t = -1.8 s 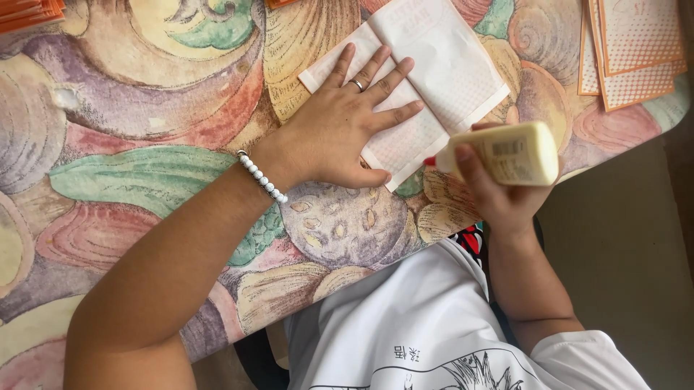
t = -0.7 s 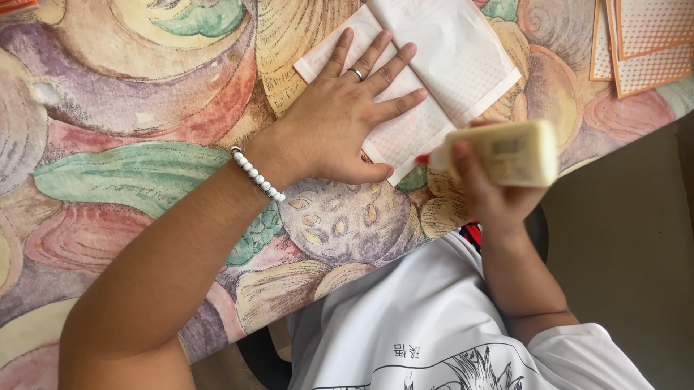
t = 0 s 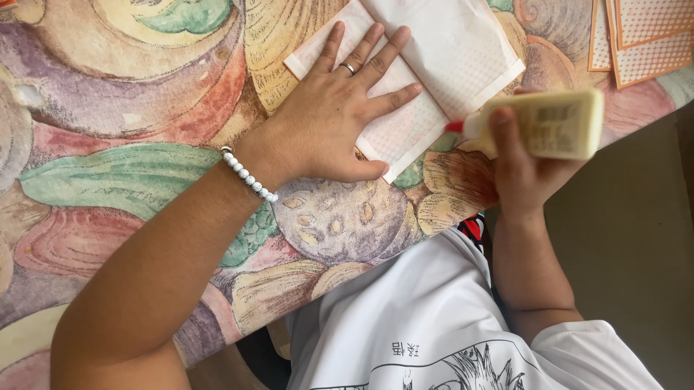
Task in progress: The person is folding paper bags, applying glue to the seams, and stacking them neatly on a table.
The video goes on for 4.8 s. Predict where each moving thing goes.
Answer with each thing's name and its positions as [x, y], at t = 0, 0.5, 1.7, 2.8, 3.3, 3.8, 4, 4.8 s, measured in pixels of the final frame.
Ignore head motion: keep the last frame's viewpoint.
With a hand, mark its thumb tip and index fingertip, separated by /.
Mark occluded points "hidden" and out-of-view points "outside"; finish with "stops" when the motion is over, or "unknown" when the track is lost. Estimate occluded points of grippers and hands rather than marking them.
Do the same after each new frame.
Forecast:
glue bottle with red nozzle: [537, 125] [530, 129] [469, 172] [538, 116] [558, 98] [563, 94] [589, 76] [607, 63]
orange and white paper bag: [415, 70] [409, 67] [382, 67] [381, 64] [380, 62] [382, 61] [382, 62] [400, 86]
left hand: [384, 172]/[422, 88] [383, 174]/[415, 87] [381, 171]/[402, 102] [378, 171]/[399, 104] [379, 172]/[400, 104] [380, 172]/[402, 102] [380, 172]/[401, 102] [382, 137]/[384, 146]
right hand: [499, 110]/[525, 101] [497, 113]/[522, 103] [425, 176]/[440, 150] [499, 103]/[522, 96] [519, 87]/[549, 79] [527, 79]/[563, 71] [548, 67]/[591, 58] [550, 79]/[650, 45]

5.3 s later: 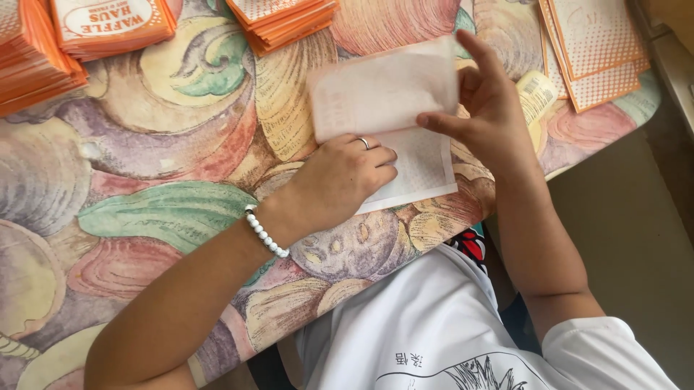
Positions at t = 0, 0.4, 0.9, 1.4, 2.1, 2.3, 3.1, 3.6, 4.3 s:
orange and white paper bag: [388, 121] [409, 148] [398, 197] [440, 118] [433, 138] [425, 144] [394, 140] [433, 127] [439, 144]
left hand: [377, 175]/[378, 186] [419, 235]/[404, 191] [391, 167]/[403, 180] [389, 132]/[393, 150] [385, 131]/[389, 117] [383, 128]/[384, 117] [377, 147]/[370, 89] [355, 110]/[346, 102] [351, 115]/[348, 112]
right hand: [417, 121]/[459, 34] [426, 140]/[426, 130] [481, 218]/[416, 196] [534, 126]/[523, 12] [446, 128]/[476, 76] [422, 157]/[443, 89] [427, 164]/[433, 82] [496, 125]/[571, 32] [523, 107]/[574, 59]

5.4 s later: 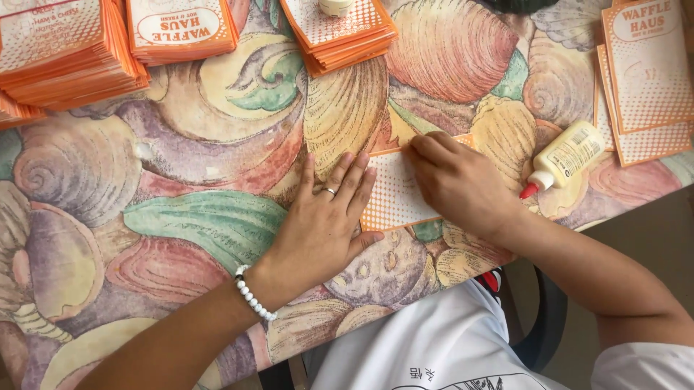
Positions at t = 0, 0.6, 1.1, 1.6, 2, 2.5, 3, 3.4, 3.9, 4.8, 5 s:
orange and white paper bag: [401, 186] [424, 182] [416, 185] [437, 211] [543, 145] [638, 58] [582, 63] [582, 63] hidden hidden hidden
thin stack of orange and white paper bags: [648, 87] [648, 87] [648, 87] [648, 87] [648, 87] [635, 95] [624, 90] [622, 87] [610, 57] [471, 88] [469, 89]
left hand: [388, 236]/[378, 168] [385, 231]/[375, 166] [368, 222]/[367, 175] [429, 312]/[425, 275] [417, 290]/[413, 265] [409, 271]/[413, 254] [406, 273]/[414, 256] [407, 273]/[415, 260] [420, 268]/[418, 254] [441, 130]/[438, 87] [439, 133]/[433, 99]
right hand: [416, 168]/[407, 151] [389, 179]/[382, 168] [471, 169]/[466, 148] [459, 265]/[497, 215] [600, 180]/[605, 174] [660, 84]/outside [644, 74]/[668, 87] [654, 53]/[687, 56] [635, 70]/[668, 17] [447, 128]/[464, 79] [452, 132]/[459, 83]

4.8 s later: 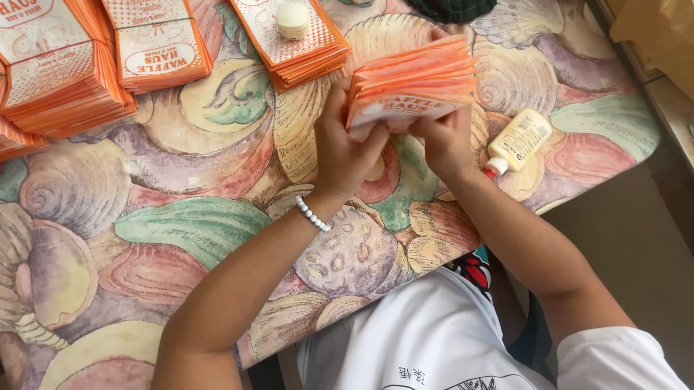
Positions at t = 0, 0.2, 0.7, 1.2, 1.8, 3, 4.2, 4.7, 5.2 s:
thin stack of orange and white paper bags: [410, 87] [412, 89] [389, 94] [391, 89] [413, 108] [423, 93] [424, 62] stops
dark green knitted item: [453, 9] [453, 9] [453, 9] [453, 9] [453, 9] [453, 9] [453, 9] outside outside
left hand: [388, 125]/[378, 87] [389, 129]/[378, 99] [388, 129]/[380, 106] [383, 118]/[380, 110] [394, 178]/[345, 97] [390, 148]/[408, 54] [380, 85]/[371, 82] [380, 88]/[380, 78] [385, 79]/[386, 77]
right hand: [397, 124]/[404, 80] [407, 129]/[405, 86] [399, 169]/[388, 70] [412, 131]/[402, 90] [447, 83]/[443, 91] [447, 96]/[449, 9] [520, 0]/outside unknown

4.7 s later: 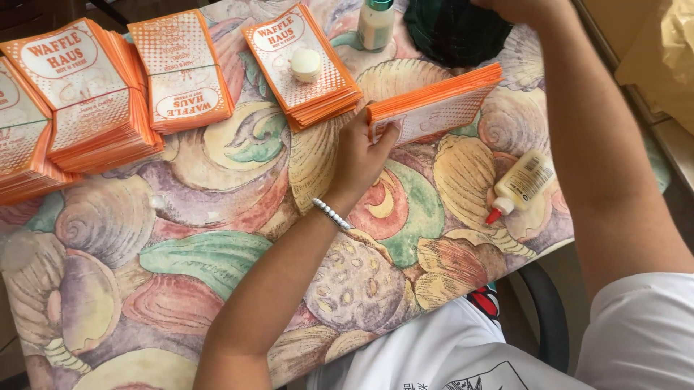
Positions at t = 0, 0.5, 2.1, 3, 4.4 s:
thin stack of orange and white paper bags: [436, 106] [438, 105] [451, 89] [454, 71] [458, 60]
small bottle with teal cap: [376, 23] [376, 23] [376, 23] [376, 23] [470, 13]
dark green knitted item: [467, 28] [472, 7] hidden [479, 3] [479, 3]
left hand: [392, 128]/[392, 117] [397, 120]/[398, 118] [413, 96]/[410, 94] [455, 101]/[417, 46] [445, 107]/[438, 24]

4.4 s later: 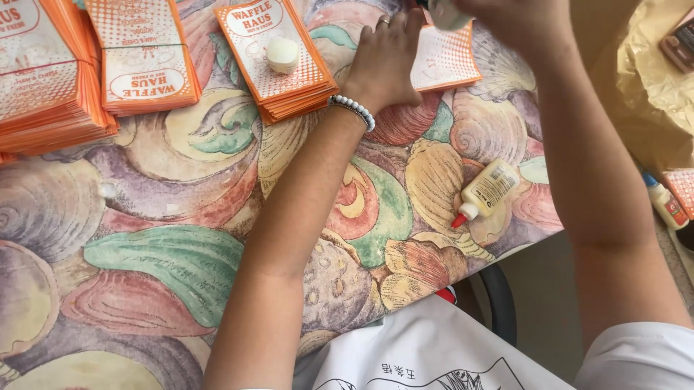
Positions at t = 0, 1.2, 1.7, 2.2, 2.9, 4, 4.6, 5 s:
thin stack of orange and white paper bags: [434, 60] [416, 68] stops
small bottle with teal cap: [448, 13] [425, 57] stops
thick stack of orange and white paper bags: [276, 58] [267, 45] [277, 64] [279, 73] [280, 83] stops
left hand: [419, 106]/[417, 21] [239, 96]/[264, 77] [259, 94]/[266, 85] [255, 83]/[260, 74] [262, 88]/[253, 90] [265, 86]/[256, 84] [264, 85]/[258, 87] [266, 86]/[252, 88]
right hand: [450, 10]/outside [292, 90]/[275, 78] [282, 86]/[283, 85] [287, 84]/[281, 79] [293, 90]/[269, 78] [281, 87]/[279, 83] [278, 90]/[267, 77] [286, 73]/[280, 70]

